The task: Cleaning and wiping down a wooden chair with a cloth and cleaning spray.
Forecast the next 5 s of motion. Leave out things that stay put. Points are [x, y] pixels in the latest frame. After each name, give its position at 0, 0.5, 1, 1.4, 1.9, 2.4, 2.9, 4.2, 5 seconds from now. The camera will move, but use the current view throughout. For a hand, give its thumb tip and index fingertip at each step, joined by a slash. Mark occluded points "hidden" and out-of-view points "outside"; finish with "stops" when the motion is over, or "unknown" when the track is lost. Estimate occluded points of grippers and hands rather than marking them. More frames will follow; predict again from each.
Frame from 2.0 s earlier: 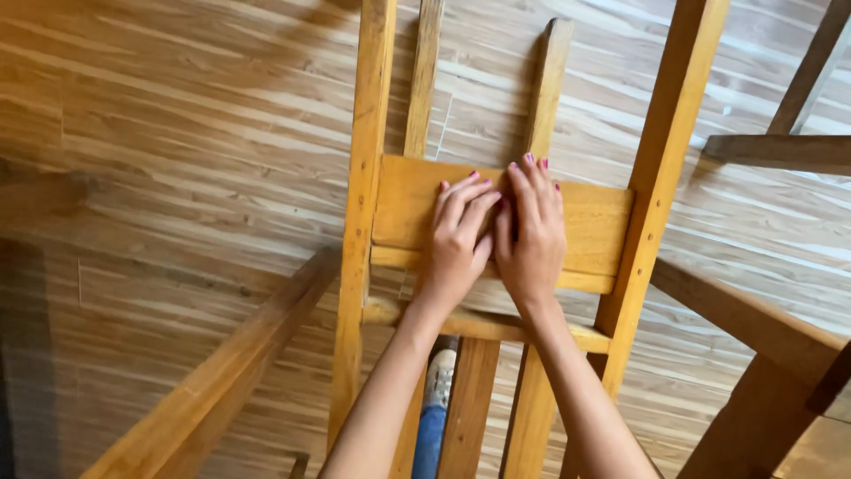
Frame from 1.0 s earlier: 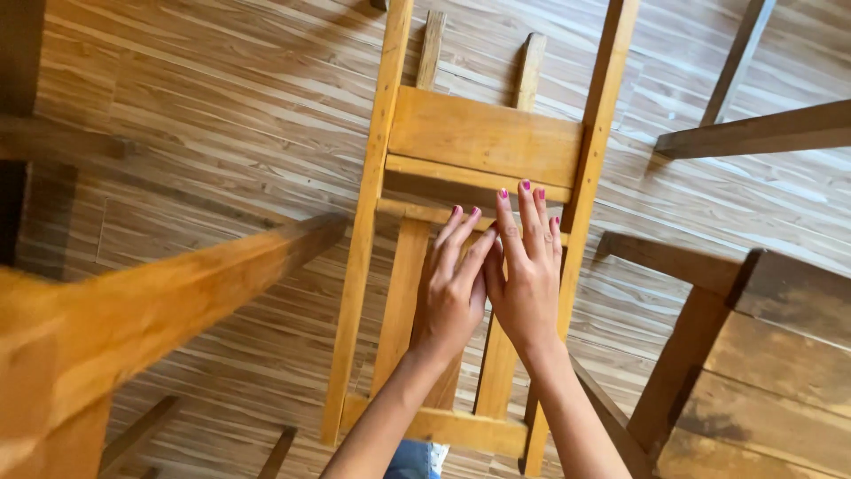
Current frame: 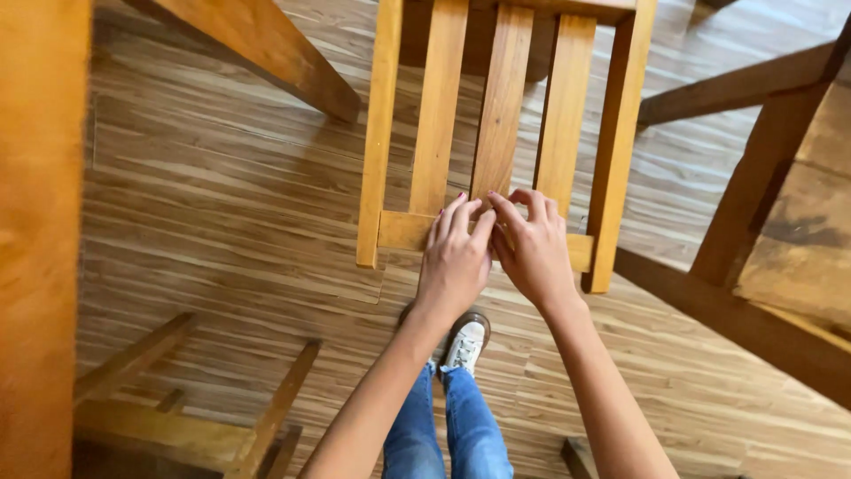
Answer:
golden wooden slat-back chair: [505, 40] [505, 40] [507, 97] [535, 69] [592, 122] [614, 19] outside outside outside
left hand: [482, 247]/[491, 213] [484, 263]/[488, 214] [485, 267]/[499, 228] [522, 310]/[543, 270] [639, 478]/[698, 412] [735, 321]/outside unknown
right hand: [494, 231]/[493, 194] [488, 257]/[494, 194] [502, 261]/[498, 206] [526, 312]/[540, 246] [647, 440]/[675, 364] [764, 290]/[802, 224] outside unknown

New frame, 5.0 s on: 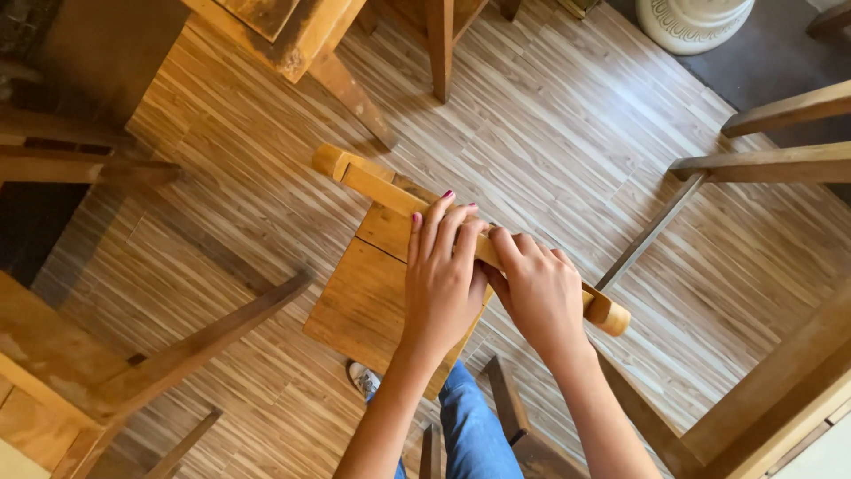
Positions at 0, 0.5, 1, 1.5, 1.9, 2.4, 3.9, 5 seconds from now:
golden wooden slat-back chair: [406, 259] [424, 264] [413, 319] [338, 417] [297, 466] outside outside outside
left hand: [474, 261]/[483, 225] [496, 256]/[457, 242] [487, 322]/[471, 308] [390, 457]/[393, 440] outside outside outside outside
right hand: [485, 271]/[497, 239] [502, 269]/[504, 242] [487, 384]/[484, 330] outside/[393, 452] outside outside outside outside

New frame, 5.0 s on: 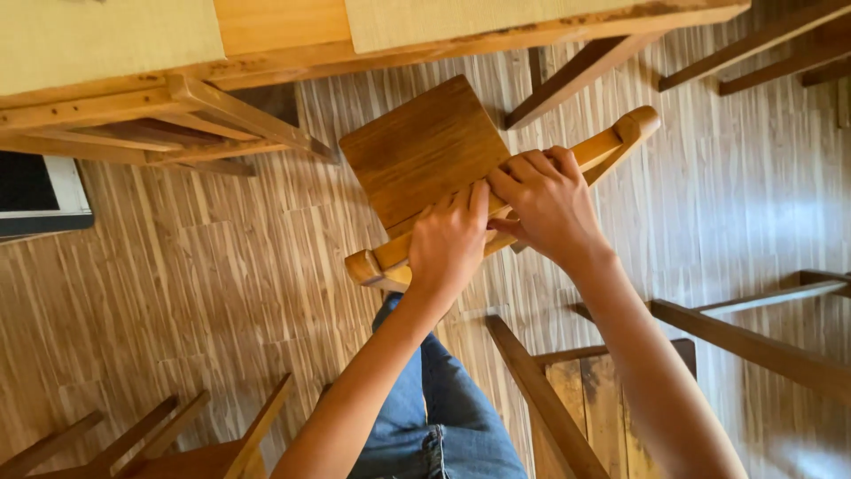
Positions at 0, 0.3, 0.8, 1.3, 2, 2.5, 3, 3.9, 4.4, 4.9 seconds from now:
golden wooden slat-back chair: [452, 186] [438, 142] [443, 82] [455, 90] [459, 174] [448, 180] [405, 120] [457, 96] [417, 102] [475, 99]
left hand: [481, 220]/[477, 187] [461, 189]/[448, 159] [450, 112]/[436, 89] [447, 113]/[452, 100] [462, 227]/[477, 202] [473, 219]/[478, 212] [412, 153]/[421, 138] [472, 102]/[466, 115] [418, 124]/[418, 116] [494, 99]/[491, 116]
right hand: [492, 225]/[490, 173] [478, 177]/[473, 133] [452, 110]/[485, 68] [472, 124]/[496, 94] [491, 233]/[493, 200] [486, 236]/[495, 206] [421, 169]/[444, 148] [481, 140]/[497, 103] [424, 148]/[436, 122] [513, 129]/[516, 103]

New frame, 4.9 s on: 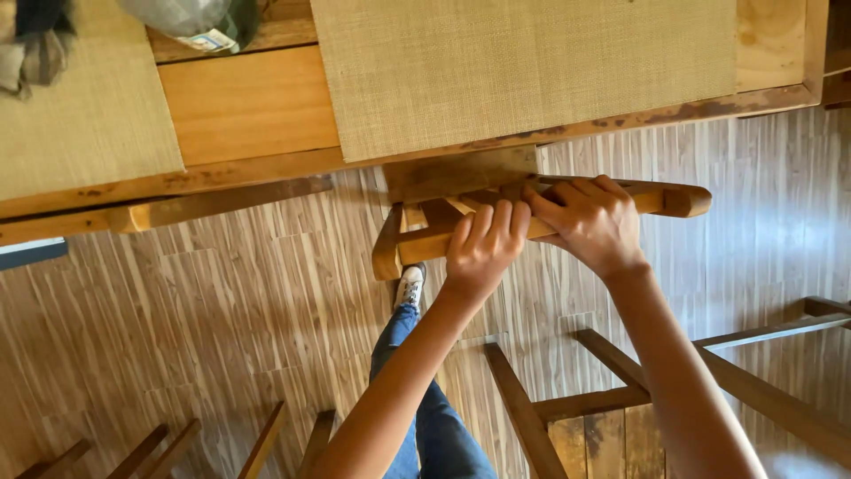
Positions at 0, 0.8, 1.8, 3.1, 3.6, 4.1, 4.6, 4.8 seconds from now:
golden wooden slat-back chair: [485, 193] [433, 192] [467, 193] [456, 134] stops
wooden chair with screw-dotted top rail: [113, 220] [113, 220] [113, 220] [113, 220] [113, 220] [99, 236] [104, 251] [107, 266]
left hand: [508, 200]/[505, 220] [411, 184]/[407, 195] [459, 158]/[456, 177] [270, 251]/[246, 232] [5, 261]/outside [41, 256]/[16, 226] [46, 300]/[27, 280] [77, 327]/[55, 310]
right hand: [528, 223]/[533, 197] [429, 209]/[438, 183] [485, 185]/[500, 173] [239, 265]/[224, 248] [19, 257]/outside [83, 258]/[57, 215] [128, 281]/[110, 263] [135, 308]/[125, 291]

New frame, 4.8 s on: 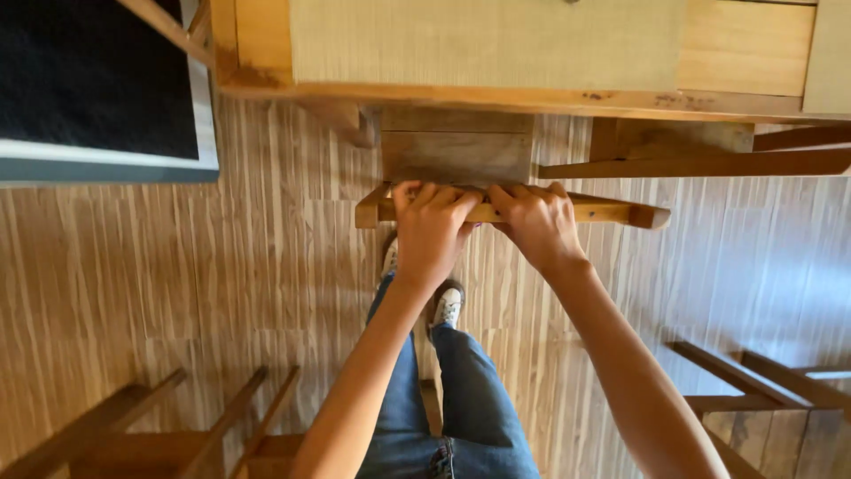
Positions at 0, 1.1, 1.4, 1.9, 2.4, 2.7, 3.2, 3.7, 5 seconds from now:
wooden chair with screw-dotted top rail: [472, 173] [478, 290] [487, 283] [477, 282] [465, 324] [448, 348] [423, 335] stops
left hand: [476, 220]/[475, 199] [507, 389]/[507, 373] [520, 380]/[517, 367] [526, 374]/[500, 371] [493, 424]/[467, 411] [452, 470]/[435, 456] outside [601, 394]/[591, 387] outside
right hand: [492, 217]/[498, 198] [517, 377]/[526, 359] [523, 368]/[536, 347] [525, 387]/[508, 368] [493, 468]/[465, 444] outside/[423, 473] outside [616, 401]/[595, 386] outside

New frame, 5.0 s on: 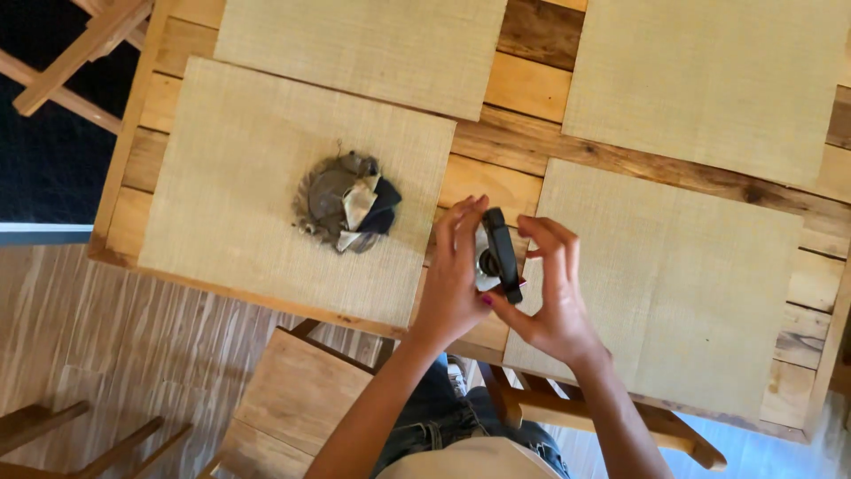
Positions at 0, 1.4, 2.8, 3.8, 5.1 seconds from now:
spray bottle with black trigger: [492, 259] outside outside outside outside
left hand: [514, 276]/[482, 201] outside outside outside outside
right hand: [491, 296]/[524, 220] outside outside outside outside

